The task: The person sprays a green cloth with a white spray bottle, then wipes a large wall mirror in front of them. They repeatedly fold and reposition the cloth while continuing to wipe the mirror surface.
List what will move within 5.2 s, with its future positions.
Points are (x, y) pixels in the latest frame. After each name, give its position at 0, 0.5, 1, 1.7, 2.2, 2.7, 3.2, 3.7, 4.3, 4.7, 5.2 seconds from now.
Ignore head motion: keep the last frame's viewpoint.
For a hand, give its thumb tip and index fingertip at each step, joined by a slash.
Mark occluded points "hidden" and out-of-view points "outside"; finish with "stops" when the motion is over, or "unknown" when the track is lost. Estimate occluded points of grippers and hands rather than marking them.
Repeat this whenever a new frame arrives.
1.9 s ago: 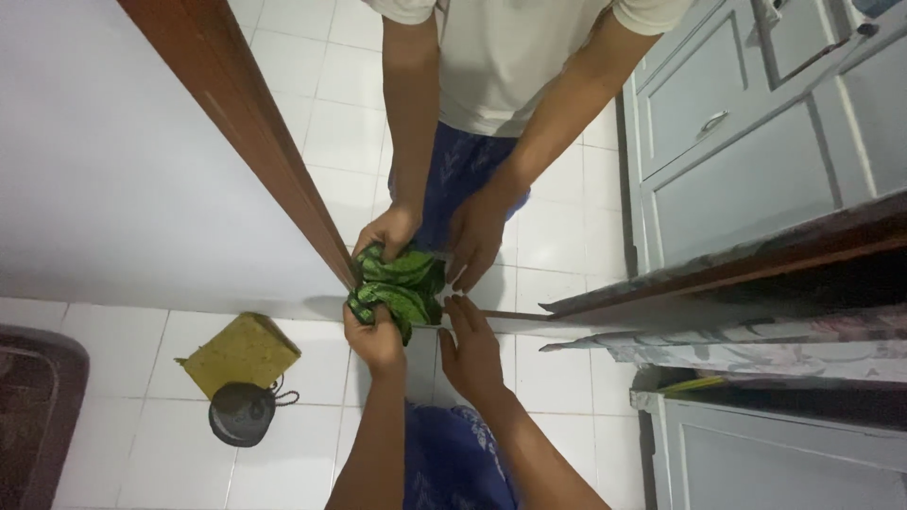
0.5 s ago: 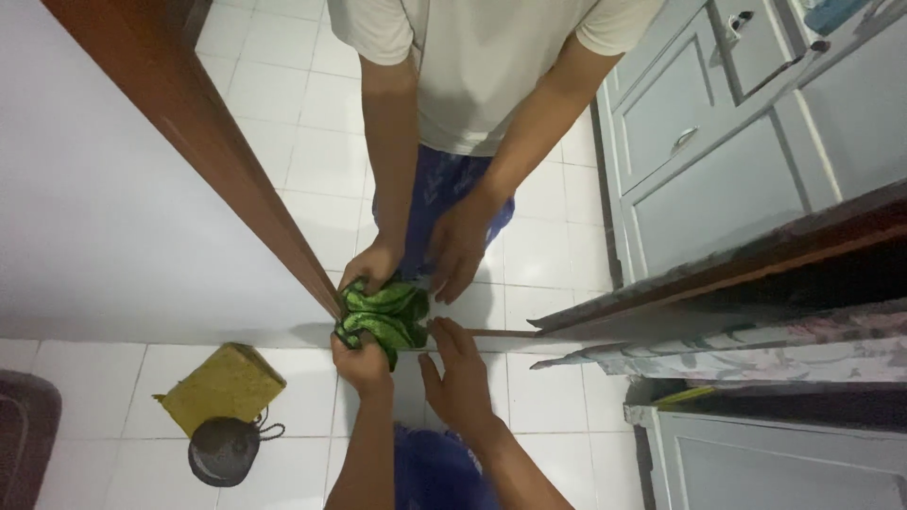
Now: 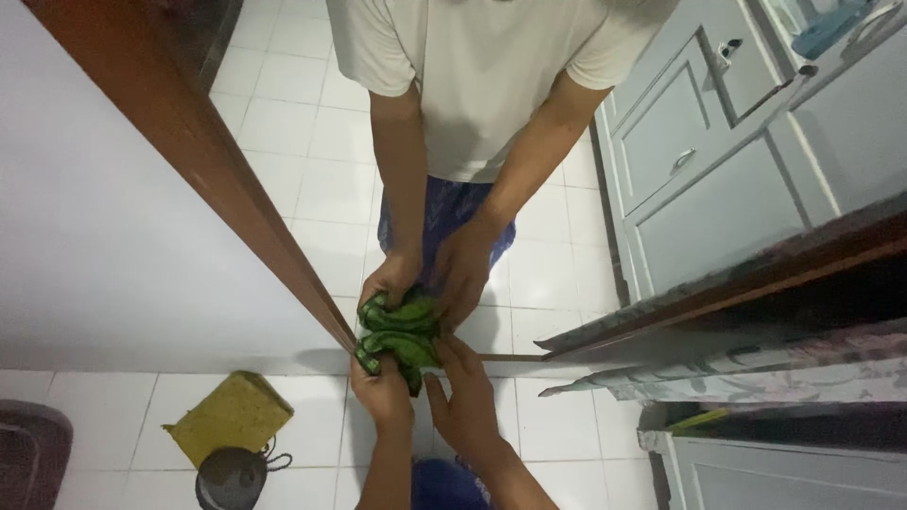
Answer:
green patterned cloth: (398, 351) (403, 350) (413, 354) (420, 350) (421, 356) (449, 347) (461, 338) (449, 346) (446, 344) (465, 349) (467, 352)
left hand: (388, 352)/(384, 338) (394, 349)/(384, 332) (397, 348)/(396, 340) (413, 345)/(409, 332) (407, 349)/(403, 334) (443, 347)/(436, 333) (454, 341)/(449, 324) (441, 343)/(435, 329) (436, 343)/(432, 332) (454, 350)/(453, 344) (457, 352)/(450, 334)
right hand: (432, 377)/(441, 338) (439, 377)/(446, 342) (442, 372)/(454, 336) (452, 373)/(457, 341) (453, 372)/(458, 345) (476, 365)/(480, 336) (491, 367)/(500, 338) (469, 378)/(474, 354) (459, 375)/(461, 350) (482, 372)/(485, 352) (478, 383)/(478, 362)

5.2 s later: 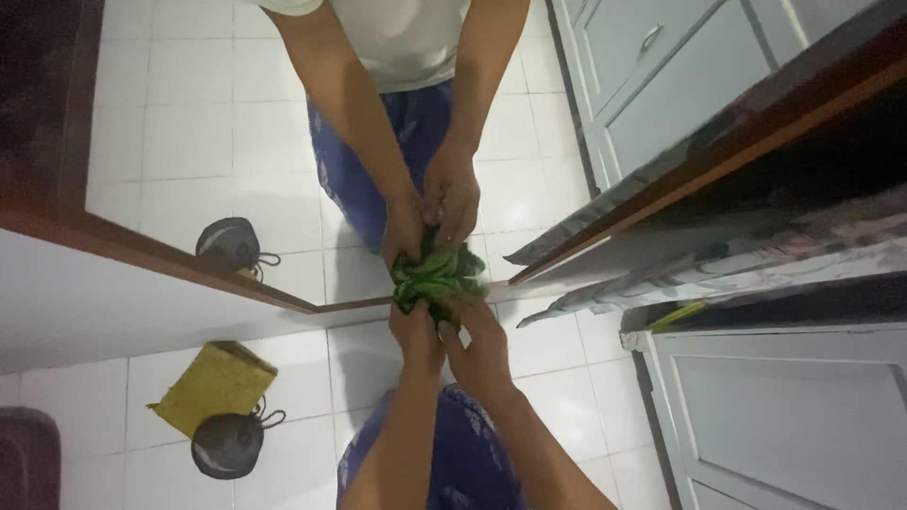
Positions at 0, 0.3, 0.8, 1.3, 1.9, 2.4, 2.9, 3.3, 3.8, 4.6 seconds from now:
green patterned cloth: (434, 295) (444, 288) (454, 292) (464, 289) (468, 286) (467, 285) (471, 287) (498, 278) (499, 275) (490, 284)
left hand: (424, 296)/(416, 279) (431, 290)/(430, 279) (441, 298)/(441, 281) (452, 293)/(449, 285) (454, 290)/(459, 280) (455, 288)/(453, 280) (458, 291)/(451, 277) (481, 287)/(480, 268) (479, 272)/(480, 262) (469, 288)/(469, 276)
right hand: (446, 324)/(444, 304) (456, 309)/(455, 288) (465, 313)/(469, 288) (467, 311)/(467, 286) (469, 304)/(471, 282) (464, 306)/(469, 284) (471, 305)/(475, 283) (493, 304)/(498, 279) (492, 301)/(497, 271) (487, 306)/(494, 283)

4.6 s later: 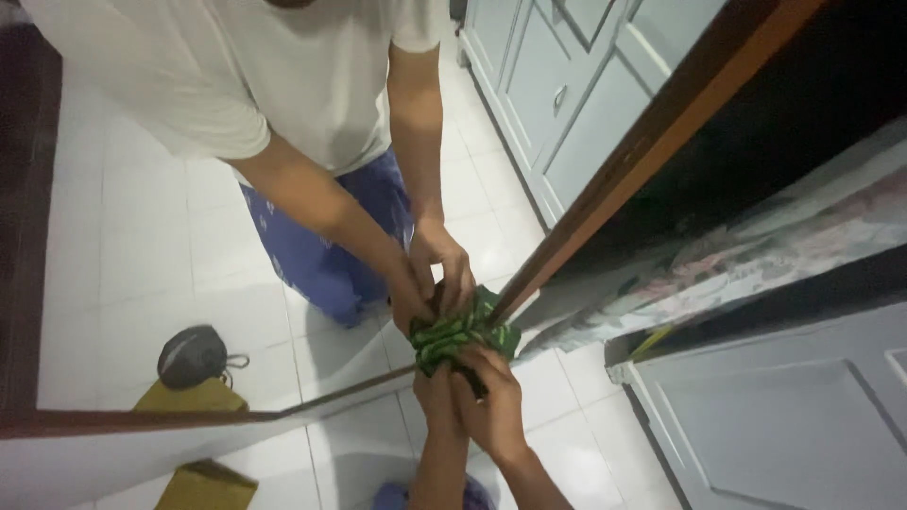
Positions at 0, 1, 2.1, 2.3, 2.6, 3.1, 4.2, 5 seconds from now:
green patterned cloth: (462, 351) (447, 351) (444, 367) (460, 353) (476, 345) (443, 348) (447, 351) (469, 357)
left hand: (445, 358)/(444, 345) (434, 357)/(434, 344) (432, 366)/(432, 360) (442, 361)/(447, 354) (456, 349)/(459, 342) (425, 352)/(435, 349) (435, 353)/(439, 337) (464, 363)/(460, 348)
right hand: (460, 376)/(462, 352) (448, 378)/(448, 353) (445, 393)/(448, 372) (451, 392)/(446, 367) (465, 374)/(464, 355) (430, 390)/(428, 362) (441, 383)/(444, 357) (474, 386)/(473, 361)

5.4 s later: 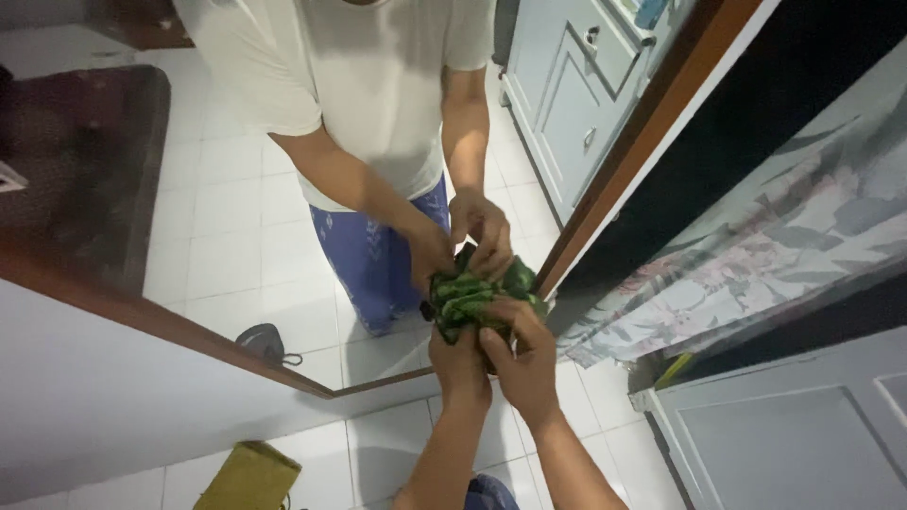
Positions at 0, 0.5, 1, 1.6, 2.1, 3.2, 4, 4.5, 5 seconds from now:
green patterned cloth: (478, 313) (479, 314) (475, 315) (497, 300) (493, 305) (509, 294) (498, 299) (488, 308) (523, 277)
left hand: (472, 318)/(465, 305) (476, 320)/(478, 312) (477, 322)/(470, 304) (503, 311)/(497, 299) (489, 313)/(482, 295) (500, 306)/(484, 285) (486, 308)/(473, 288) (473, 312)/(461, 291) (506, 281)/(495, 260)
right hand: (486, 330)/(484, 312) (490, 326)/(488, 308) (494, 320)/(493, 310) (517, 306)/(519, 292) (516, 329)/(516, 298) (539, 326)/(539, 314) (527, 352)/(528, 328) (511, 357)/(514, 331) (547, 345)/(550, 321)

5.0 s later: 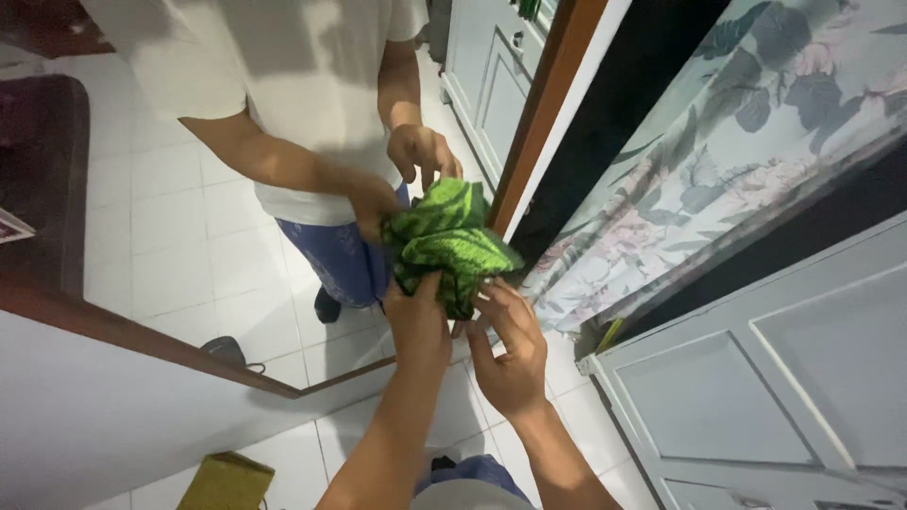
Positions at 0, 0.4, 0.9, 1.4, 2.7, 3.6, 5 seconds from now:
green patterned cloth: (453, 262) (458, 248) (461, 237) (465, 255) (430, 246) (393, 304) (405, 326)
left hand: (436, 267)/(426, 249) (439, 266)/(436, 250) (439, 254)/(441, 242) (450, 271)/(447, 257) (409, 264)/(404, 245) (375, 312)/(368, 295) (397, 327)/(395, 319)
right hand: (476, 323)/(476, 301) (475, 330)/(476, 318) (472, 330)/(472, 302) (469, 336)/(468, 313) (434, 338)/(439, 306) (423, 340)/(424, 317) (421, 347)/(418, 327)

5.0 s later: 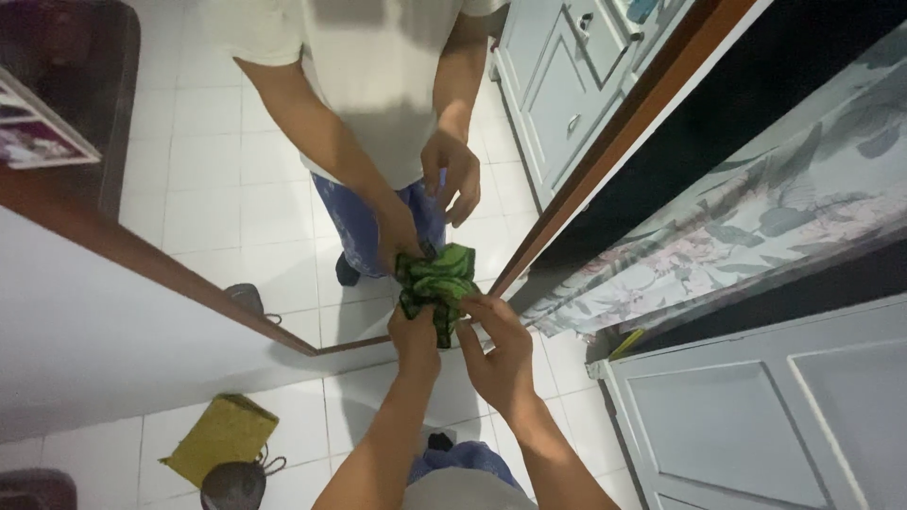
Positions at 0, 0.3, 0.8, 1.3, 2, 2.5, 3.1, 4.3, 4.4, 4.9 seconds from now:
green patterned cloth: (437, 299) (450, 288) (450, 284) (440, 297) (446, 284) (437, 307) (426, 316) (401, 319) (397, 316) (376, 327)
left hand: (429, 299)/(428, 290) (436, 296)/(430, 277) (433, 293)/(430, 283) (428, 302)/(424, 288) (428, 290)/(425, 278) (425, 309)/(421, 295) (421, 315)/(411, 301) (394, 322)/(388, 310) (393, 321)/(384, 304) (361, 330)/(352, 316)
right hand: (462, 323)/(462, 302) (467, 322)/(467, 301) (462, 323)/(463, 300) (452, 330)/(452, 315) (451, 332)/(449, 318) (449, 332)/(448, 316) (451, 324)/(455, 298) (434, 335)/(434, 315) (433, 330)/(432, 310) (419, 337)/(418, 318)

